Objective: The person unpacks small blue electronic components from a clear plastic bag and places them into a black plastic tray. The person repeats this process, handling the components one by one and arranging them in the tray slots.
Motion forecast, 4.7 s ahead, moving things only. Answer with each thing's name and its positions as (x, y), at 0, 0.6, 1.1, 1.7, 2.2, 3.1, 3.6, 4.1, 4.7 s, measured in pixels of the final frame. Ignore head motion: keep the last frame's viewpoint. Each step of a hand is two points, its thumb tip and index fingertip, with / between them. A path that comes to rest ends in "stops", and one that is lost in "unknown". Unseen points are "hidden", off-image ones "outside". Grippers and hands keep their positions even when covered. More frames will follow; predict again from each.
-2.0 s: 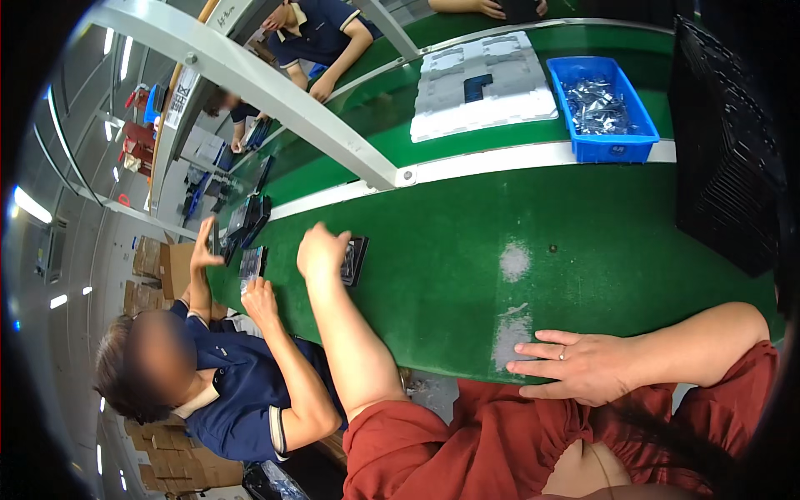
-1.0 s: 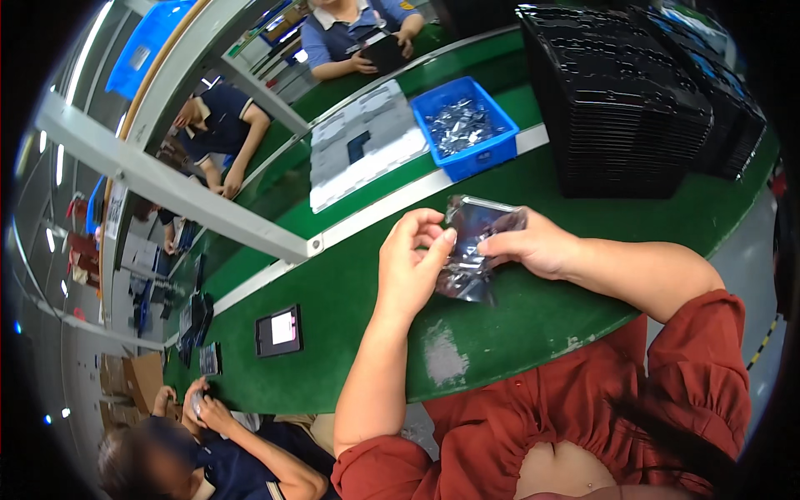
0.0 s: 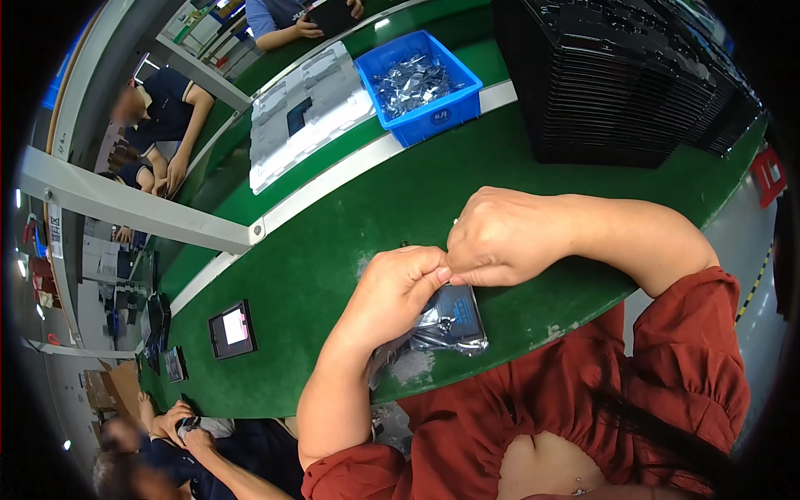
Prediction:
clear anti-static bag: (438, 327) (413, 356) (381, 269) (388, 261) (406, 270) (442, 238) (441, 265) (438, 258) (432, 249)
blue and black phone battery: (458, 312) (456, 331) (400, 243) (409, 232) (421, 242) (441, 227) (445, 242) (440, 239) (436, 201)
left hand: (449, 272)/(445, 277) (465, 288)/(458, 290) (378, 209)/(384, 219) (375, 203)/(383, 209) (383, 214)/(391, 219) (433, 246)/(427, 232) (436, 260)/(427, 250) (421, 246)/(414, 239) (428, 249)/(409, 209)
right hand: (460, 284)/(478, 271) (492, 311)/(509, 296) (519, 392)/(529, 387) (419, 73)/(414, 43) (429, 242)/(430, 250) (430, 201)/(435, 215) (436, 218)/(440, 213) (445, 229)/(446, 223) (438, 183)/(447, 189)

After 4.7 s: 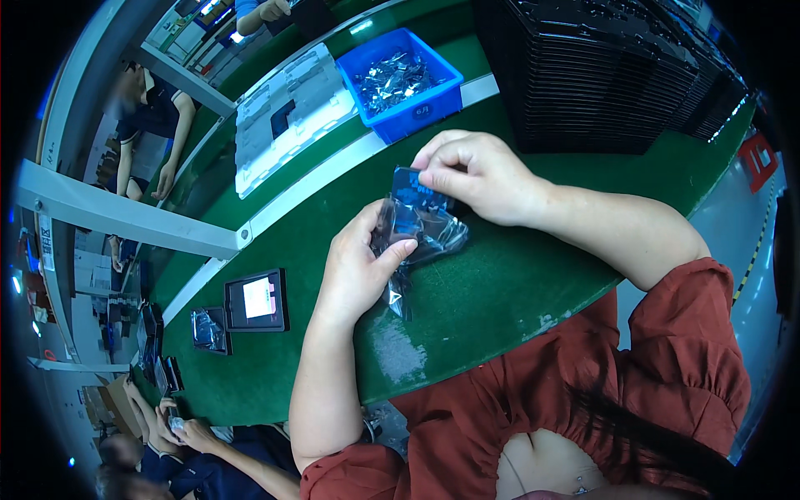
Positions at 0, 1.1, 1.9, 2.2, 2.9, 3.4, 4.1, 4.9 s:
clear anti-static bag: (416, 242) (288, 278) stops
clear anti-static bag: (208, 329) (207, 322) (428, 185) (391, 246) (447, 332) (399, 317) (375, 309) (413, 295)
blue and black phone battery: (420, 196) (460, 228) (457, 208) stops
blue and black phone battery: hidden hidden (406, 189) (396, 246) (461, 317) (409, 287) (412, 267) (425, 263)
left hand: (415, 245)/(394, 205) (205, 314)/(196, 323) (446, 275)/(421, 235) (363, 220)/(349, 198) (449, 274)/(439, 283) (401, 236)/(406, 251) (384, 226)/(388, 229) (401, 225)/(405, 213)
right hand: (422, 178)/(431, 184) (451, 212)/(449, 196) (435, 196)/(410, 194) (423, 258)/(419, 265) (460, 286)/(468, 272) (496, 352)/(514, 340) (438, 241)/(427, 237) (434, 241)/(444, 241)

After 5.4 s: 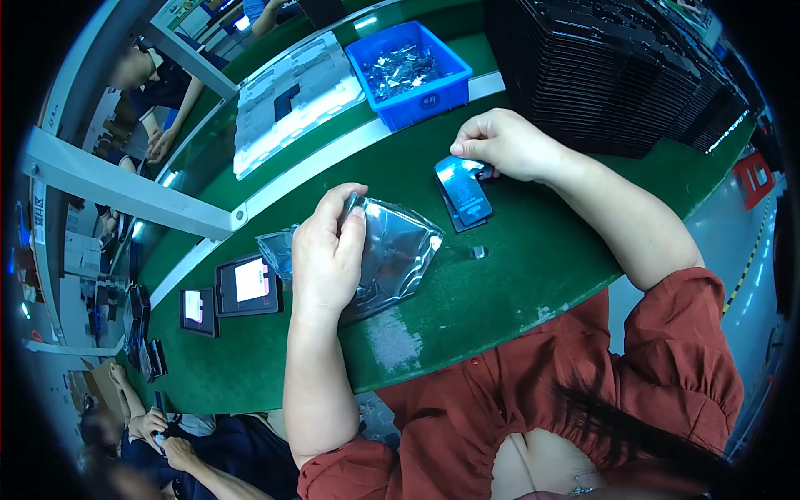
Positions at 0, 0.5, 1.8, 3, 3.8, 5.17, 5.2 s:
clear anti-static bag: (390, 254) (313, 258) hidden hidden hidden hidden hidden
clear anti-static bag: hidden hidden hidden (179, 370) (161, 316) (417, 265) (419, 268)
torn plastic strip: (475, 252) (379, 204) hidden hidden hidden hidden hidden
left hand: (360, 209)/(361, 190) (285, 232)/(275, 227) outside (390, 258)/(387, 253) (161, 322)/(162, 326) (404, 214)/(406, 210) (409, 216)/(412, 212)
right hand: (452, 152)/(463, 159) (450, 185)/(448, 168) (479, 361)/(466, 359) (483, 358)/(453, 365) (479, 367)/(450, 370) (429, 264)/(453, 253) (429, 250)/(453, 244)

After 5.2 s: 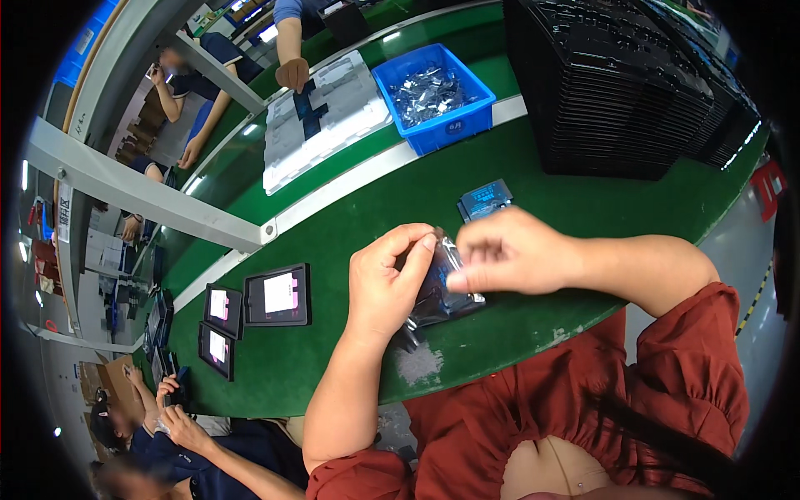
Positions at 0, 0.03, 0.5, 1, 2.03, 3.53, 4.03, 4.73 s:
clear anti-static bag: (440, 290) (442, 293) (455, 331) (401, 287) (440, 279) (384, 280) (341, 292) (341, 292)
clear anti-static bag: hidden hidden hidden hidden hidden hidden (202, 324) (206, 308)
blue and black phone battery: (448, 287) (449, 291) (473, 324) (402, 271) (446, 264) (483, 227) stops
blue and black phone battery: (311, 121) (311, 121) (311, 121) (311, 121) (311, 121) (311, 121) (313, 120) (333, 143)
torn plastic strip: hidden hidden hidden (473, 347) (431, 266) stops
left hand: (428, 239)/(431, 235) (434, 241)/(436, 237) (469, 284)/(462, 289) (396, 229)/(404, 242) (426, 237)/(425, 241) (360, 232)/(345, 221) (392, 253)/(371, 245) (220, 307)/(206, 309)
right hand: (451, 287)/(473, 277) (451, 274)/(474, 268) (482, 294)/(497, 284) (506, 373)/(520, 357) (452, 268)/(457, 257) (340, 138)/(327, 125) (320, 140)/(308, 109) (345, 158)/(341, 131)

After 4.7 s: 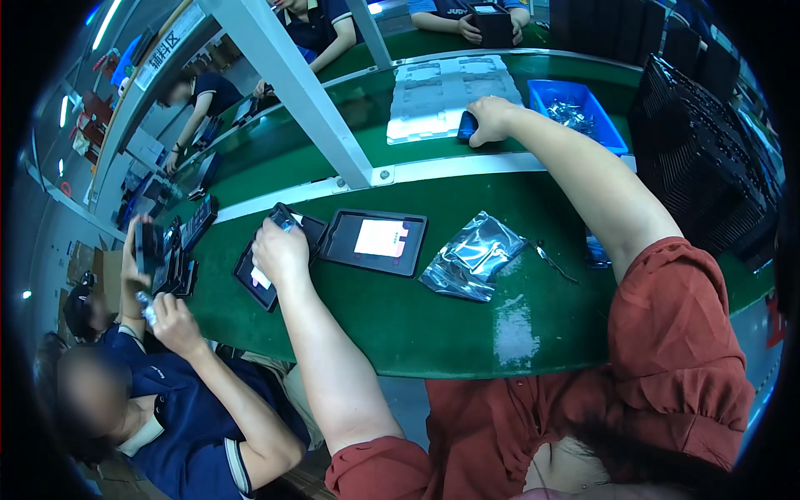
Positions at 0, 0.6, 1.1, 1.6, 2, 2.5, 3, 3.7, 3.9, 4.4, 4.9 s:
clear anti-static bag: (285, 221) (287, 205) (619, 230) (614, 261) (593, 314) (570, 304) (567, 280) (599, 271) (601, 273) (599, 269) (595, 267)
blue and black phone battery: (469, 126) (592, 233) (599, 229) (608, 225) stops
blue and black phone battery: hidden hidden (576, 225) (573, 255) (570, 314) (550, 298) (548, 276) (572, 268) stops
left hand: (292, 229)/(272, 225) (269, 216)/(260, 219) (587, 285)/(605, 280) (576, 216)/(572, 213) (588, 274)/(578, 274) (577, 253)/(571, 266) (561, 223)/(556, 236) (581, 225)/(580, 230) (584, 227)/(583, 232) (585, 231)/(584, 231) (586, 240)/(587, 235)
right hand: (476, 144)/(477, 119) (607, 261)/(585, 200) (628, 213)/(589, 195) (598, 257)/(601, 191) (597, 286)/(602, 277) (614, 359)/(628, 350) (609, 383)/(616, 373) (609, 267)/(610, 258) (609, 262)/(610, 254) (602, 267)/(603, 259) (596, 265)/(595, 254)

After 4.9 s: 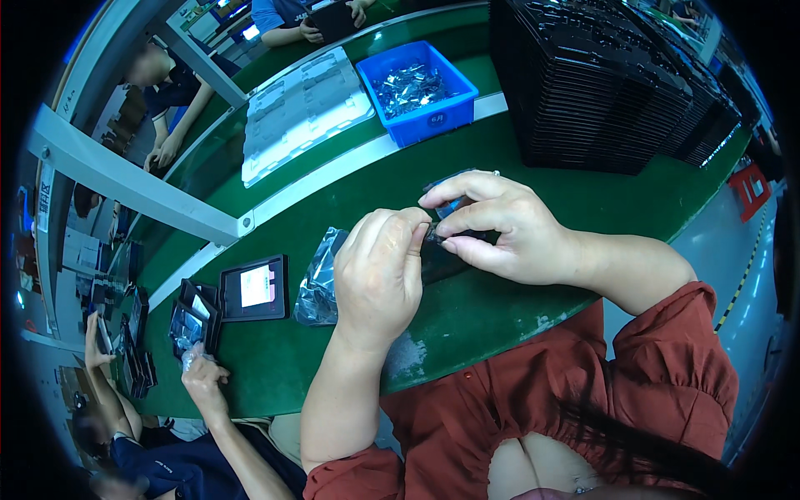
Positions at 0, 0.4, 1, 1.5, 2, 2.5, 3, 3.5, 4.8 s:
clear anti-static bag: (438, 259) (422, 270) (330, 257) stops
clear anti-static bag: (188, 325) (188, 325) (188, 325) (198, 326) (181, 327) (407, 165) (446, 234) (444, 259) (429, 273)
blue and black phone battery: (438, 252) (455, 198) stops
left hand: (423, 227)/(420, 222) (384, 209)/(387, 205) (291, 217)/(285, 207) (188, 318)/(174, 334) (152, 334)/(150, 328) (266, 212)/(269, 193) (370, 216)/(384, 180) (403, 208)/(406, 209) (396, 208)/(397, 218)
right hand: (454, 247)/(448, 235) (468, 157)/(462, 165) (458, 167)/(450, 145) (464, 193)/(456, 173) (463, 202)/(453, 184) (462, 219)/(418, 185) (440, 249)/(441, 252) (446, 305)/(455, 293) (473, 225)/(461, 215)

